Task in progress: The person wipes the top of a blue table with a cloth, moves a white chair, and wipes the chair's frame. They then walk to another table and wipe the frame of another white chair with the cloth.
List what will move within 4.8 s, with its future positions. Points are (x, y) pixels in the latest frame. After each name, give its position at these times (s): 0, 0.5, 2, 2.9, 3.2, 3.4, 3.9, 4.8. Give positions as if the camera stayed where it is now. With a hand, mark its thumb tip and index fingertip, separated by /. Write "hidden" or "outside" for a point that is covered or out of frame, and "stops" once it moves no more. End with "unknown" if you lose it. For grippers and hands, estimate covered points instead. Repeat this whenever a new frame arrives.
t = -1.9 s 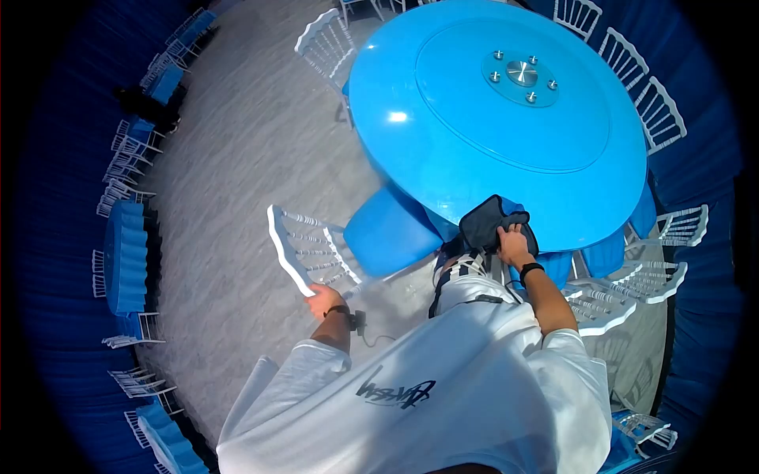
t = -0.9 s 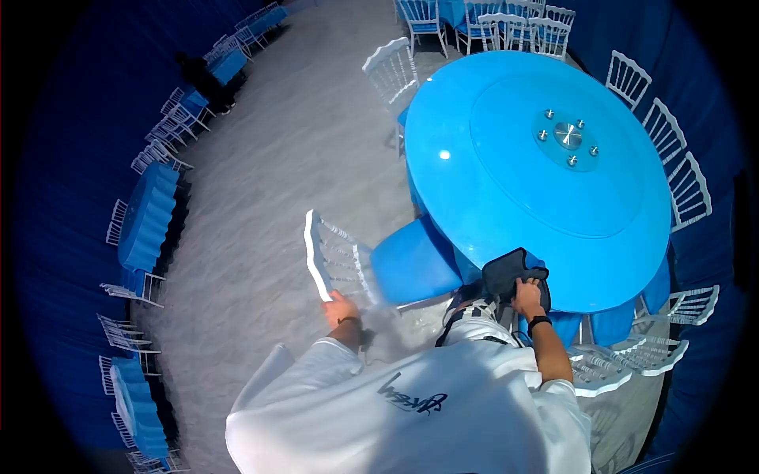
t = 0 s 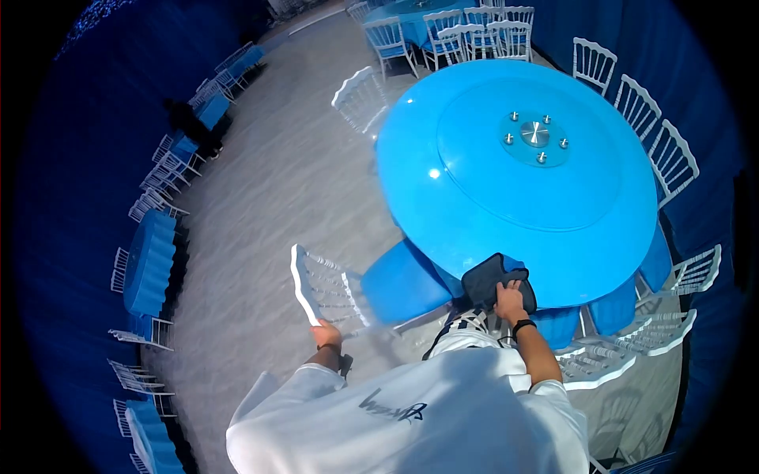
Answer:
left hand: (320, 318)/(318, 327) (320, 318)/(314, 326) (337, 332)/(333, 337) (336, 331)/(334, 336) (336, 330)/(334, 335) (336, 330)/(334, 335) (336, 330)/(333, 334) (337, 333)/(336, 341)

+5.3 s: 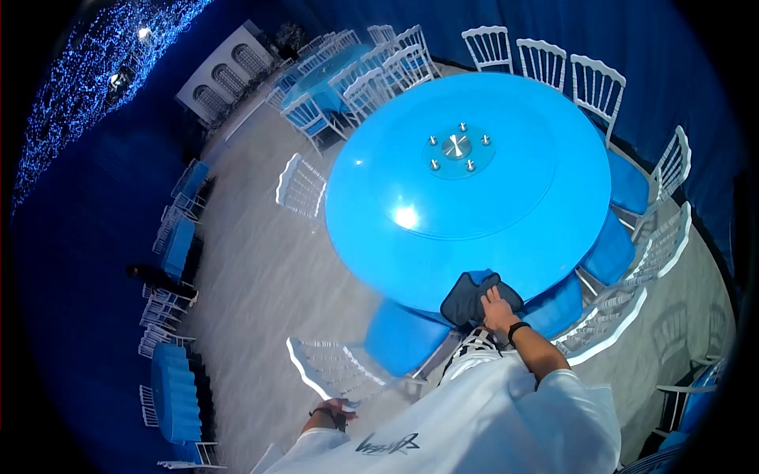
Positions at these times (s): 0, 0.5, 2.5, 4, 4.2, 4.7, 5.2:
dark gray and blue cloth: (472, 297) (473, 298) hidden (373, 236) (365, 230) (365, 221) (365, 215)
white chair with blue seat: (369, 350) (369, 350) (369, 350) (351, 336) stops

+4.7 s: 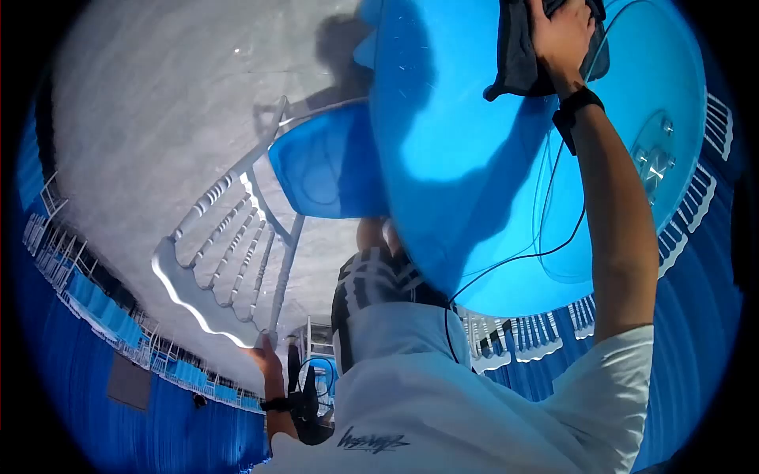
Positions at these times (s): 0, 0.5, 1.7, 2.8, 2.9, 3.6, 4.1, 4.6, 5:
dark gray and blue cloth: (534, 45) (543, 31) (435, 292) (487, 281) (475, 275) (216, 344) (192, 293) (225, 351) (230, 357)
white chair with blue seat: (276, 196) (274, 212) (280, 358) (261, 363) (263, 366) (254, 348) (259, 328) (254, 343) (271, 335)
right hand: outside outside (434, 304)/(423, 293) (486, 289)/(492, 276) (477, 287)/(482, 273) (210, 360)/(193, 335) (179, 301)/(158, 283) (246, 355)/(232, 349) (254, 360)/(239, 355)

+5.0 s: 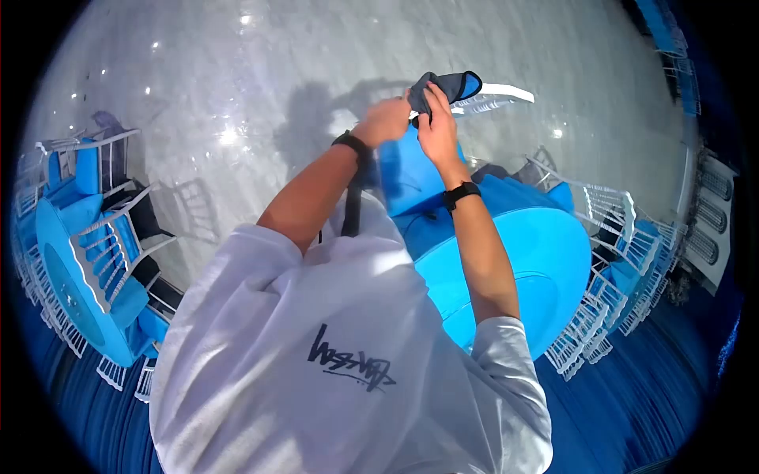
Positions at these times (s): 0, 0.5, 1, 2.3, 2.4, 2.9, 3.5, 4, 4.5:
dark gray and blue cloth: (442, 89) (381, 127) (416, 246) (449, 159) (447, 117) (426, 105) (431, 112) (453, 192) (431, 283)
white chair with blue seat: (436, 140) (436, 133) (445, 133) (443, 151) (443, 151) (448, 130) (461, 149) (490, 173) (484, 185)
left hand: (405, 120)/(407, 97) (335, 158)/(334, 128) (403, 125)/(390, 111) (244, 168)/(246, 163) (256, 138)/(260, 134) (257, 82)/(262, 84) (269, 86)/(266, 91) (421, 93)/(419, 82) (454, 115)/(449, 100)
right hand: (426, 115)/(423, 92) (378, 170)/(370, 152) (426, 244)/(427, 235) (417, 184)/(440, 169) (406, 144)/(434, 136) (398, 108)/(406, 121) (402, 111)/(404, 120) (478, 194)/(457, 193) (426, 298)/(412, 299)

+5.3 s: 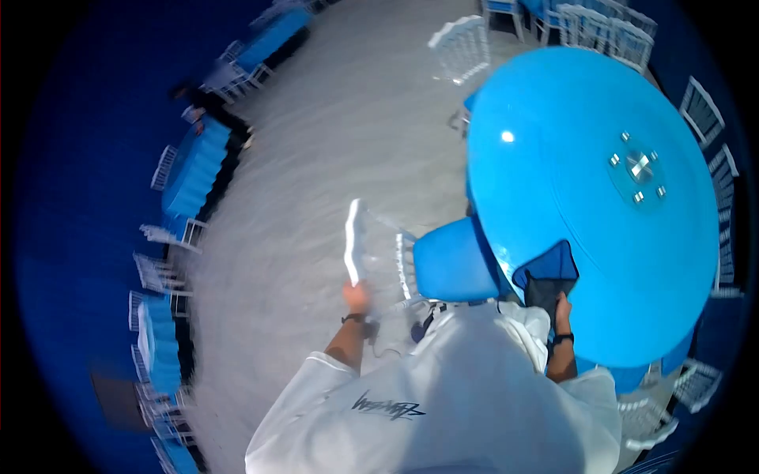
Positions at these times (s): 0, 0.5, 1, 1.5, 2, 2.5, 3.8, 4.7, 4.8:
dark gray and blue cloth: (547, 277) (547, 277) (547, 277) (545, 277) (540, 276) (534, 276) (576, 295) (526, 282) (536, 296)
white chair with blue seat: (415, 261) (427, 258) (428, 257) (429, 258) (429, 261) (432, 262) (429, 261) (415, 261) (413, 261)
right hand: (560, 291)/(554, 301) (558, 295)/(553, 303) (556, 293)/(559, 300) (552, 294)/(551, 302) (541, 294)/(541, 301) (535, 292)/(535, 299) (569, 303)/(582, 287) (526, 300)/(518, 279) (537, 310)/(530, 291)

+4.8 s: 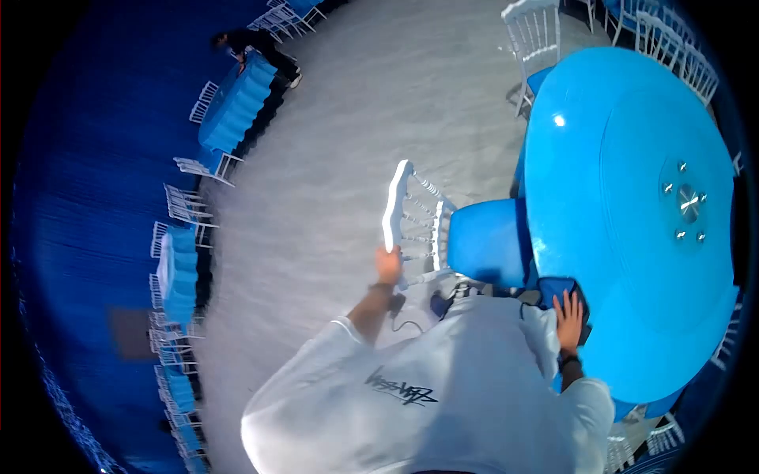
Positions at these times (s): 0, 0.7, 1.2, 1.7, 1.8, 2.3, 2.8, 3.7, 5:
dark gray and blue cloth: (561, 302) (571, 300) (546, 226) (553, 166) (553, 162) (563, 116) (567, 109) (565, 107) hidden
white chair with blue seat: (451, 237) (459, 219) (452, 223) (449, 219) (450, 218) (457, 215) (454, 224) (454, 227) hidden
left hand: (397, 246)/(397, 249) (399, 243)/(398, 245) (398, 248)/(393, 250) (398, 248)/(392, 248) (398, 247)/(390, 248) (396, 249)/(390, 250) (391, 261)/(385, 266) (398, 264)/(396, 267) unknown
right hand: (558, 316)/(557, 296) (561, 313)/(567, 293) (542, 244)/(535, 221) (551, 176)/(555, 153) (551, 173)/(555, 149) (557, 123)/(564, 105) (560, 112)/(567, 97) (558, 108)/(566, 96) unknown

